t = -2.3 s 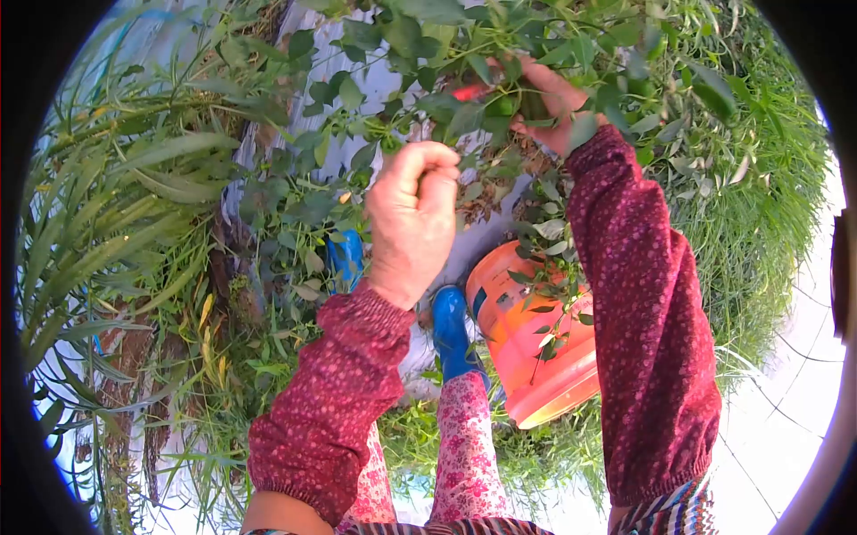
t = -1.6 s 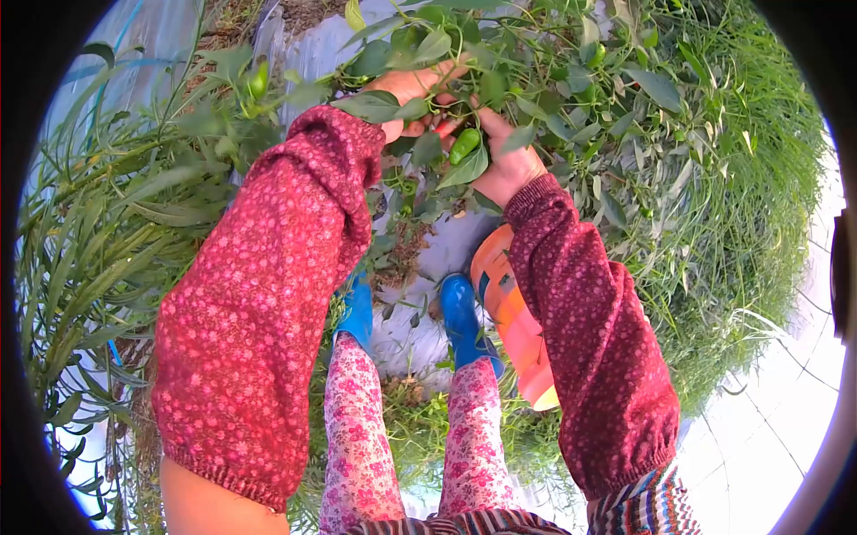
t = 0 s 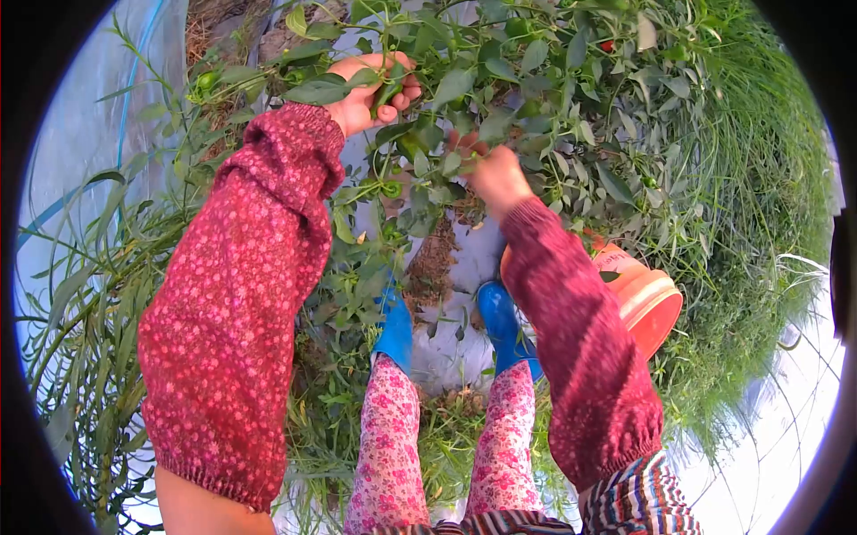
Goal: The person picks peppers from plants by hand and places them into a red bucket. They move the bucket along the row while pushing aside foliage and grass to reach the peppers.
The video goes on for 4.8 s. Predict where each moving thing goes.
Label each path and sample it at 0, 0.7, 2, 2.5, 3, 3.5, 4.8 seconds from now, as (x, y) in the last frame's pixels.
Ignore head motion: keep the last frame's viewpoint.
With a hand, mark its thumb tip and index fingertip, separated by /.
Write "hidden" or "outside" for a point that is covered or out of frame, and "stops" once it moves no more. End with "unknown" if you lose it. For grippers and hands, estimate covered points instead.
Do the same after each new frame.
handful of red and green peppers: hidden hidden (477, 229) (462, 198) (420, 194) (424, 215) (414, 206)
handful of green peppers: (387, 91) (382, 96) (392, 123) (387, 101) (394, 103) hidden hidden
left hand: (396, 52)/(409, 62) (392, 66)/(401, 71) (409, 89)/(421, 95) (399, 70)/(412, 80) (401, 77)/(420, 81) (400, 108)/(409, 114) (352, 260)/(364, 252)
right hand: (457, 150)/(452, 147) (458, 164)/(446, 153) (453, 222)/(461, 212) (462, 179)/(462, 171) (415, 173)/(412, 158) (418, 187)/(406, 169) (411, 168)/(398, 178)

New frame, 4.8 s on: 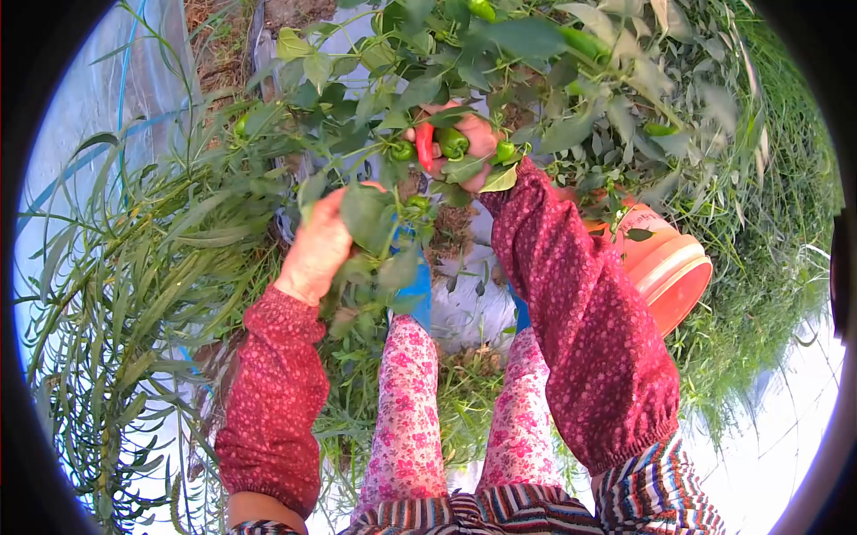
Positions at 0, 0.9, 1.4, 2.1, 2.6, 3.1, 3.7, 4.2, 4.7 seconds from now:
handful of red and green peppers: (439, 143) hidden hidden (455, 167) (506, 192) (478, 253) (447, 244) hidden hidden
handful of green peppers: hidden hidden hidden (203, 139) (340, 167) (431, 240) (373, 197) (351, 205) (341, 198)
left hand: (369, 201)/(383, 194) (377, 167)/(390, 136) (412, 181)/(405, 156) (238, 123)/(229, 125) (352, 184)/(349, 174) (449, 258)/(451, 234) (397, 227)/(400, 214) (367, 212)/(370, 201) (351, 204)/(357, 191)
right hand: (436, 103)/(421, 114) (430, 140)/(411, 103) (443, 144)/(422, 111) (457, 150)/(436, 126) (516, 163)/(518, 160) (459, 213)/(445, 218) (425, 202)/(413, 210) (460, 141)/(455, 115) (424, 172)/(423, 145)

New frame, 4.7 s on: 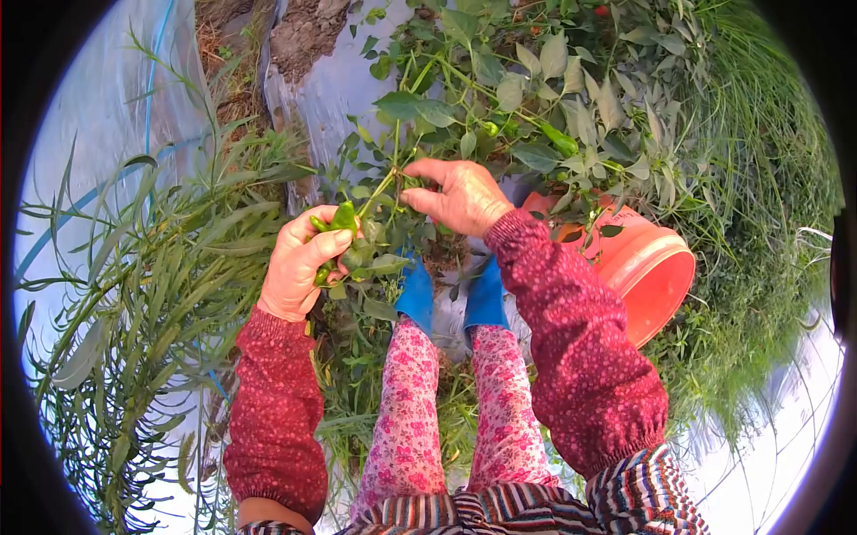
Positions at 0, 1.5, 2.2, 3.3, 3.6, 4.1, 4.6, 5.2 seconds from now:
handful of green peppers with a leaf: hidden hidden hidden hidden hidden hidden (410, 100) (378, 121)
left hand: (346, 233)/(352, 221) (476, 148)/(469, 117) (504, 127)/(499, 115) (433, 178)/(439, 194) (438, 207)/(444, 204) (455, 231)/(461, 207) (446, 134)/(473, 82) (363, 190)/(369, 181)
right hand: (409, 199)/(408, 174) (622, 350)/(622, 330) (523, 159)/(542, 126) (489, 208)/(482, 193) (505, 202)/(494, 190) (483, 218)/(471, 203) (433, 262)/(433, 241) (454, 266)/(446, 242)

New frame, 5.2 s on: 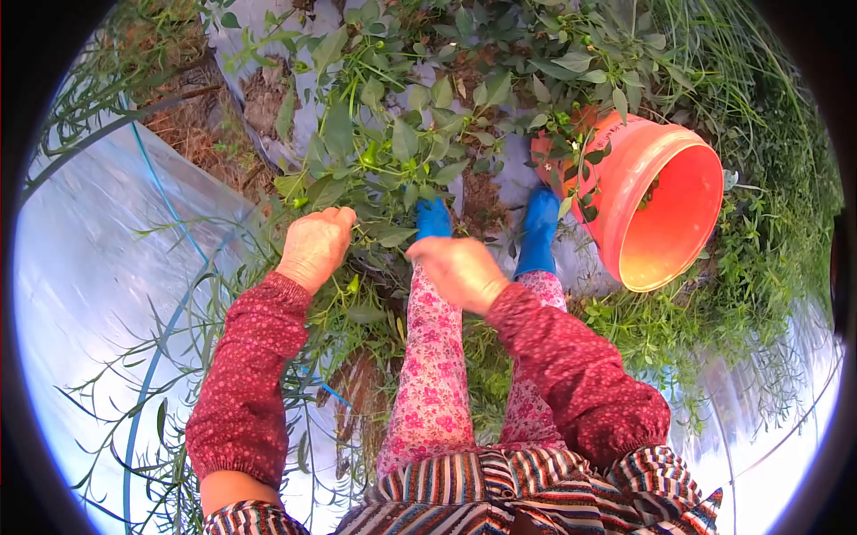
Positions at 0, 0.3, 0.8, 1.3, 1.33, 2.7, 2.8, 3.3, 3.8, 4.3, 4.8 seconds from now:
handful of green peppers with a leaf: (301, 211) (304, 212) (308, 215) (297, 211) (298, 212) (357, 203) (364, 192) (457, 65) (397, 124) (375, 148) (388, 163)
handful of small green peppers: hidden hidden hidden (354, 172) (356, 174) (431, 278) (451, 255) (470, 241) (502, 219) (432, 154) (425, 159)
left hand: (344, 233)/(343, 225) (363, 213)/(366, 164) (353, 220)/(352, 206) (345, 220)/(346, 207) (346, 221)/(347, 208) (368, 232)/(386, 213) (372, 232)/(404, 205) (467, 44)/(461, 21) (405, 146)/(408, 137) (388, 163)/(393, 152) (388, 175)/(399, 164)
right hand: (430, 261)/(417, 245) (402, 221)/(397, 184) (398, 178)/(388, 167) (350, 187)/(351, 166) (352, 187)/(352, 169) (415, 292)/(416, 287) (434, 266)/(424, 255) (450, 248)/(448, 249) (490, 208)/(482, 201) (422, 157)/(427, 140) (404, 165)/(409, 164)

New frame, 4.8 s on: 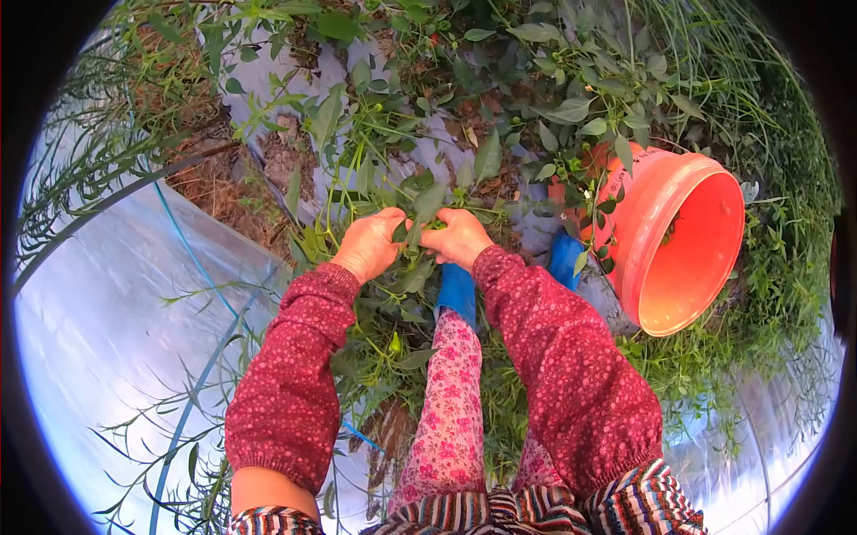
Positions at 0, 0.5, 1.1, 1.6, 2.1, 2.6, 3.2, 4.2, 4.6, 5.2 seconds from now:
red plastic bucket: (667, 238) (667, 238) (667, 238) (667, 238) (667, 238) (666, 226) (667, 225) (681, 221) (677, 225) (673, 230)
handful of green peppers with a leaf: (399, 231) (385, 216) (368, 196) (387, 222) (695, 288) hidden hidden hidden hidden hidden
handful of small green peppers: (434, 225) (495, 264) (421, 252) (451, 239) hidden hidden hidden hidden hidden hidden
left hand: (400, 243)/(410, 231) (370, 265)/(385, 253) (387, 206)/(386, 182) (428, 213)/(433, 203) (727, 318)/(729, 283) (304, 120)/(302, 123) (361, 152)/(355, 143) (318, 146)/(316, 132) (322, 121)/(319, 111) (341, 139)/(338, 136)
right hand: (414, 234)/(419, 230) (470, 269)/(471, 267) (402, 265)/(401, 256) (434, 240)/(434, 228) (711, 282)/(708, 261) (641, 208)/(675, 196) (651, 217)/(683, 206) (652, 219)/(680, 207) (647, 214)/(677, 199) (645, 218)/(673, 199)

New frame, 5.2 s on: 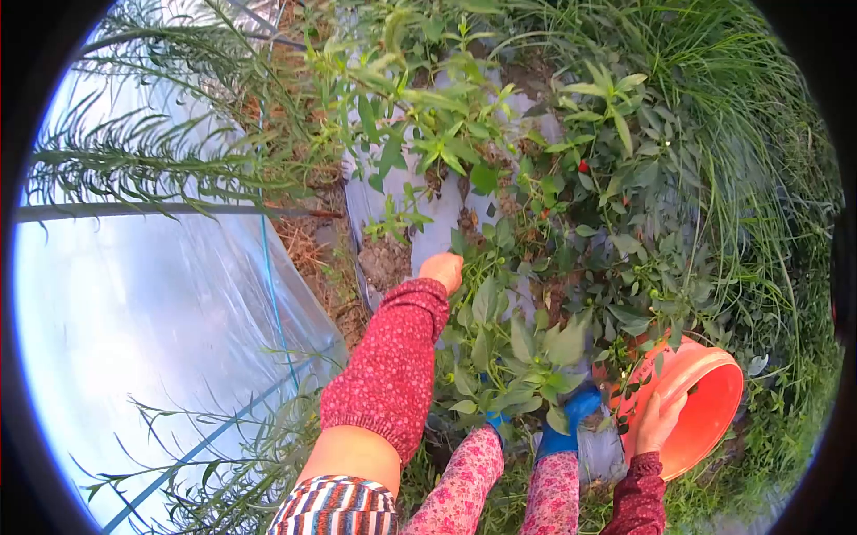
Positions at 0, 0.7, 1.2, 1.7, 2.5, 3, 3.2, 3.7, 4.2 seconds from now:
red plastic bucket: (680, 401) (686, 410) (690, 420) (687, 416) (687, 416) (673, 409) (690, 396) (812, 329) (759, 198)
green pepper with a leaf: hidden hidden hidden (650, 501) (687, 488) (640, 437) (617, 414) (602, 405) (585, 395)
left hand: (454, 276)/(451, 271) (459, 289)/(464, 282) (601, 359)/(600, 344) (658, 508)/(661, 503) (681, 500)/(699, 479) (654, 432)/(651, 423) (614, 427)/(621, 402) (590, 421)/(605, 393) (592, 396)/(595, 380)
right hand: (658, 395)/(683, 382) (655, 399)/(682, 384) (669, 428)/(698, 405) (629, 506)/(615, 505) (668, 502)/(665, 492) (658, 462)/(664, 451) (672, 463)/(682, 447) unknown

